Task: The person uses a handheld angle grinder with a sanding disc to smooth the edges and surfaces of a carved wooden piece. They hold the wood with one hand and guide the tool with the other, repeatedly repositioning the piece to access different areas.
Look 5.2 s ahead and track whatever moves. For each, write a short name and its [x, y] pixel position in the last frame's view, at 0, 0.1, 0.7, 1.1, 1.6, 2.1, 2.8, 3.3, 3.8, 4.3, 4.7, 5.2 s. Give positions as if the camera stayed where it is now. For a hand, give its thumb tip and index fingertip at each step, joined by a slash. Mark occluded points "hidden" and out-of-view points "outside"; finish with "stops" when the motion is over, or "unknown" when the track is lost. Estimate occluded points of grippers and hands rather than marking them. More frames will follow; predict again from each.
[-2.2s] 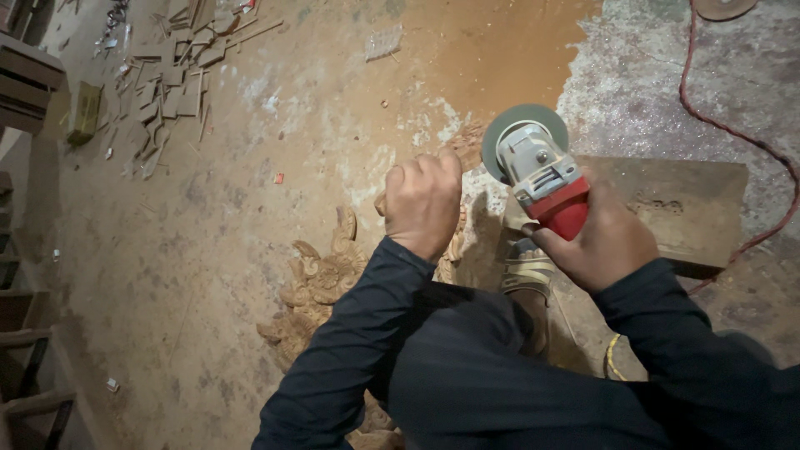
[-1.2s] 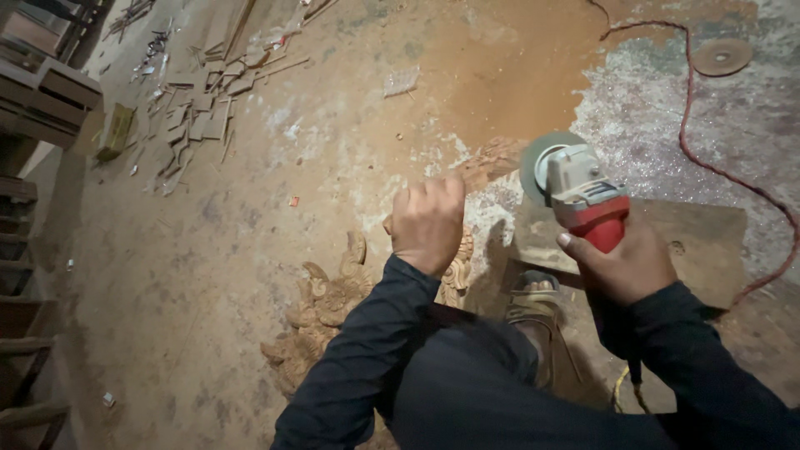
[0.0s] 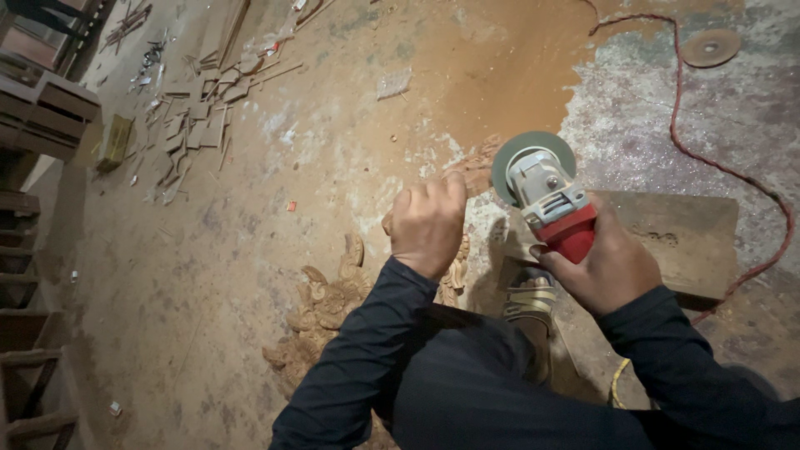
red angle grinder with sanding disc: [559, 216] [562, 216] [597, 205] [629, 193] [628, 192] [628, 203] [558, 218] [537, 227] [587, 220] [540, 230] [564, 222] [594, 212]
carved wooden floral piece: [470, 174] [469, 174] [471, 169] [477, 165] [485, 175] [465, 168] [449, 178] [449, 182] [456, 176] [449, 180] [452, 178] [463, 175]
left hand: [443, 191]/[444, 186] [443, 191]/[445, 185] [440, 192]/[438, 179] [438, 199]/[425, 193] [448, 204]/[436, 197] [429, 195]/[414, 188] [422, 188]/[423, 186] [430, 190]/[430, 190] [433, 192]/[430, 180] [430, 185]/[430, 181] [426, 189]/[429, 181] [436, 197]/[426, 183]
right hand: [541, 253]/[583, 199] [543, 252]/[584, 202] [578, 227]/[593, 212] [602, 210]/[621, 197] [601, 211]/[624, 197] [596, 224]/[633, 205] [540, 262]/[576, 214] [526, 268]/[561, 211] [566, 252]/[585, 234] [531, 271]/[564, 213] [547, 262]/[576, 220] [575, 240]/[581, 231]

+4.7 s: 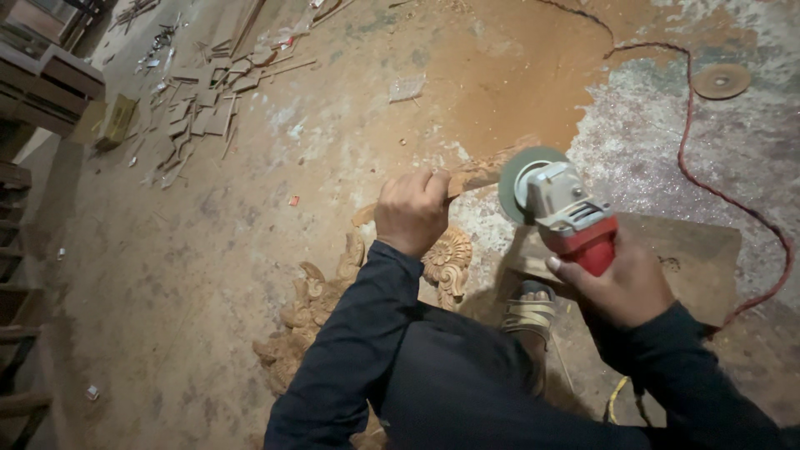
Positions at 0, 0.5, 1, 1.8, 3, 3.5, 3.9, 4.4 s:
red angle grinder with sanding disc: [576, 229] [607, 221] [549, 236] [607, 219] [612, 220] [630, 214] [645, 216] [661, 222]
carved wooden floral piece: [468, 177] [479, 175] [457, 183] [484, 170] [480, 179] [479, 191] [493, 197] [514, 222]
left hand: [441, 187]/[445, 179] [450, 196]/[442, 181] [438, 194]/[437, 183] [446, 195]/[432, 182] [442, 201]/[431, 185] [438, 208]/[436, 204] [449, 211]/[448, 207] [481, 243]/[474, 232]
right hand: [557, 267]/[588, 228] [587, 248]/[592, 240] [541, 278]/[574, 228] [589, 243]/[597, 235] [595, 237]/[596, 234] [608, 225]/[608, 219] [622, 230]/[631, 219] [629, 247]/[658, 221]

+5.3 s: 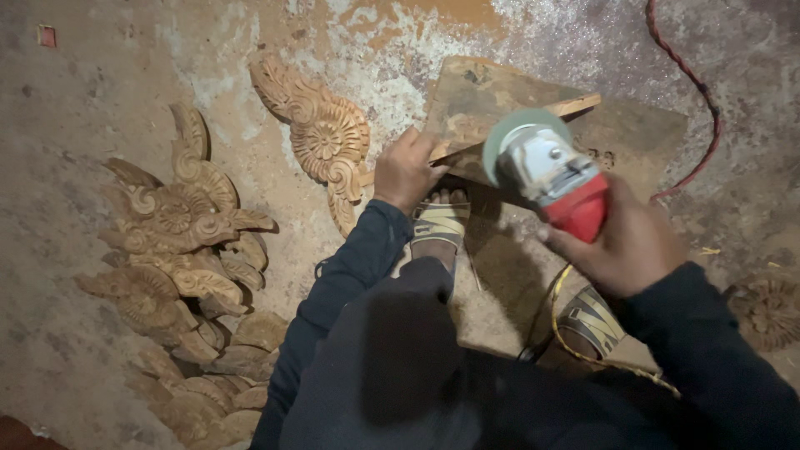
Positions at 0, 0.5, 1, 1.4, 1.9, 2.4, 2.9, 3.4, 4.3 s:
red angle grinder with sanding disc: [564, 189] [567, 189] [629, 172] [540, 192] [609, 171] [618, 164] [624, 158] [587, 168] [602, 154]
carved wooden floral piece: [472, 138] [472, 139] [490, 138] [465, 144] [479, 142] [468, 128] [460, 142] [468, 150] [477, 145]
left hand: [457, 164]/[437, 141] [452, 165]/[441, 140] [449, 167]/[438, 145] [448, 171]/[439, 148] [450, 166]/[433, 149] [442, 159]/[428, 152] [426, 166]/[412, 152] [458, 167]/[439, 150] [458, 167]/[439, 153]
right hand: [549, 237]/[594, 178] [548, 231]/[598, 179] [594, 206]/[634, 177] [533, 236]/[577, 176] [589, 200]/[613, 183] [594, 192]/[611, 175] [595, 188]/[623, 172] [563, 204]/[586, 175] [578, 192]/[603, 164]

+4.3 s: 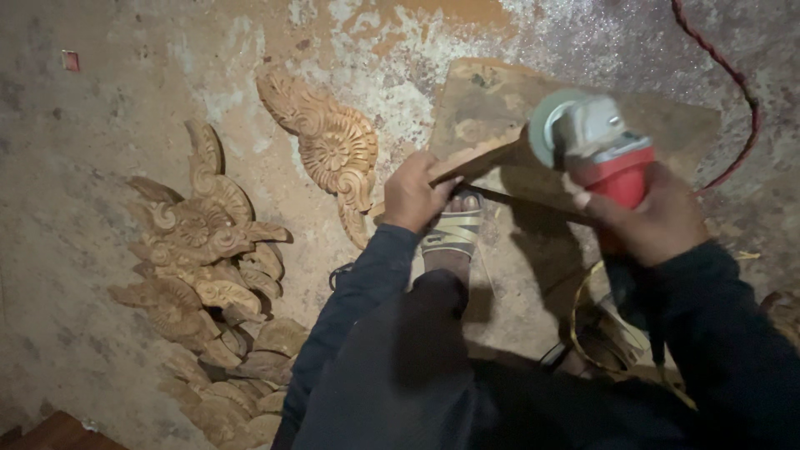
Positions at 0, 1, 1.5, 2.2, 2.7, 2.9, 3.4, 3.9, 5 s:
red angle grinder with sanding disc: [608, 162] [666, 147] [667, 121] [700, 129] [683, 140] [652, 162] [614, 197] [611, 201] [635, 190]
carved wooden floral piece: [476, 154] [466, 128] [494, 122] [493, 126] [409, 136] [428, 152] [459, 160] [478, 159] [479, 162]
left hand: [457, 177]/[437, 163] [479, 192]/[485, 197] [442, 175]/[451, 107] [425, 165]/[432, 141] [390, 169]/[372, 157] [386, 186]/[378, 184] [406, 187]/[407, 198] [423, 195]/[424, 203] [423, 196]/[426, 206]
right hand: [582, 204]/[610, 172] [629, 177]/[660, 149] [630, 166]/[667, 126] [660, 163]/[705, 135] [638, 181]/[668, 151] [610, 205]/[656, 155] [586, 254]/[654, 175] [584, 260]/[657, 181] [600, 246]/[662, 185]

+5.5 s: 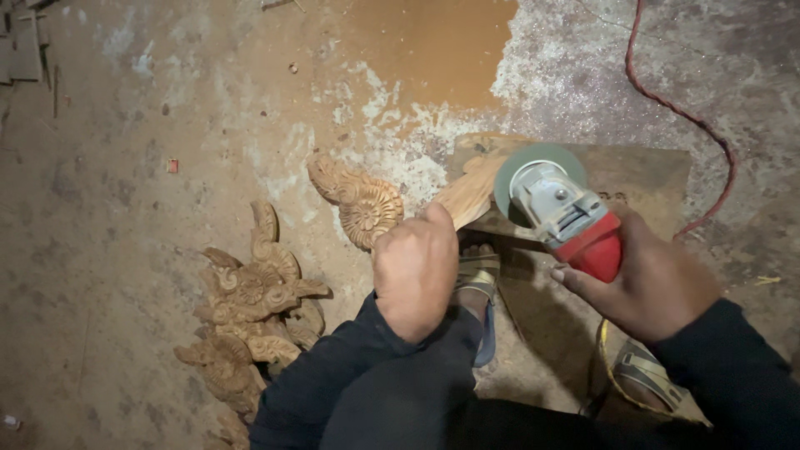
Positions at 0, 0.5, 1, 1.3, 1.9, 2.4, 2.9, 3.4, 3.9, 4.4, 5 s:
red angle grinder with sanding disc: [575, 225] [568, 229] [590, 222] [597, 210] [560, 224] [520, 237] [547, 221] [564, 204] [498, 240] [537, 210] [605, 182]
carved wooden floral piece: [464, 198] [463, 201] [460, 203] [443, 212] [423, 216] [422, 219] [422, 218] [415, 222] [410, 228] [405, 227] [478, 206]
left hand: [424, 225]/[426, 234] [420, 229]/[423, 238] [419, 229]/[421, 236] [402, 237]/[401, 242] [382, 243]/[381, 243] [383, 244]/[384, 248] [381, 249]/[381, 251] [379, 262]/[366, 253] [374, 262]/[366, 255] [375, 268]/[364, 255] [444, 254]/[448, 255]
right hand: [561, 275]/[609, 210] [553, 280]/[594, 207] [573, 266]/[593, 222] [588, 245]/[601, 219] [550, 271]/[587, 211] [517, 285]/[550, 215] [540, 265]/[556, 222] [557, 239]/[574, 215] [492, 283]/[519, 220] [530, 247]/[545, 220] [588, 206]/[596, 184]

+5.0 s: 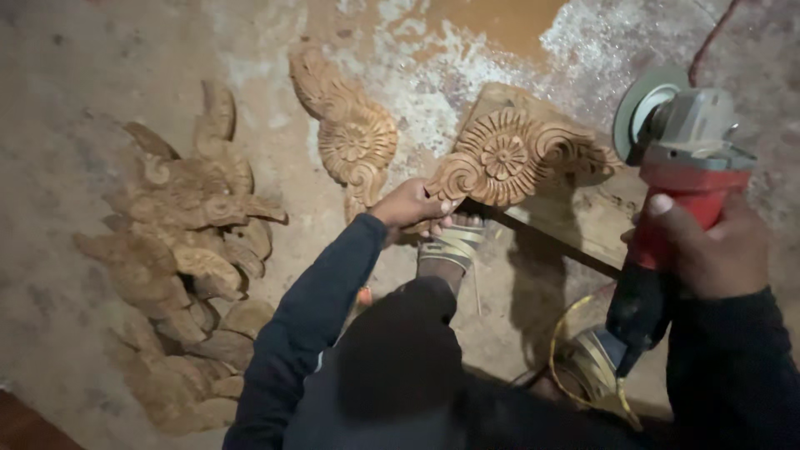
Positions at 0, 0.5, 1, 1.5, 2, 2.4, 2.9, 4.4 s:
red angle grinder with sanding disc: [690, 181] [725, 177] [670, 176] [572, 183] [614, 187] [631, 189] [595, 191] [664, 176]
carved wooden floral piece: [502, 157] [509, 160] [501, 159] [497, 162] [499, 164] [497, 163] [498, 166] [483, 122]
left hand: [450, 204]/[452, 204] [449, 198]/[447, 195] [452, 189]/[441, 179] [451, 193]/[435, 188] [452, 195]/[435, 192] [449, 194]/[435, 189] [450, 197]/[434, 191] [457, 192]/[449, 188]
right hand: [660, 205]/[673, 179] [693, 193]/[702, 183] [635, 200]/[672, 173] [553, 216]/[592, 197] [587, 216]/[631, 203] [595, 215]/[640, 196] [570, 222]/[615, 206] [634, 198]/[658, 189]

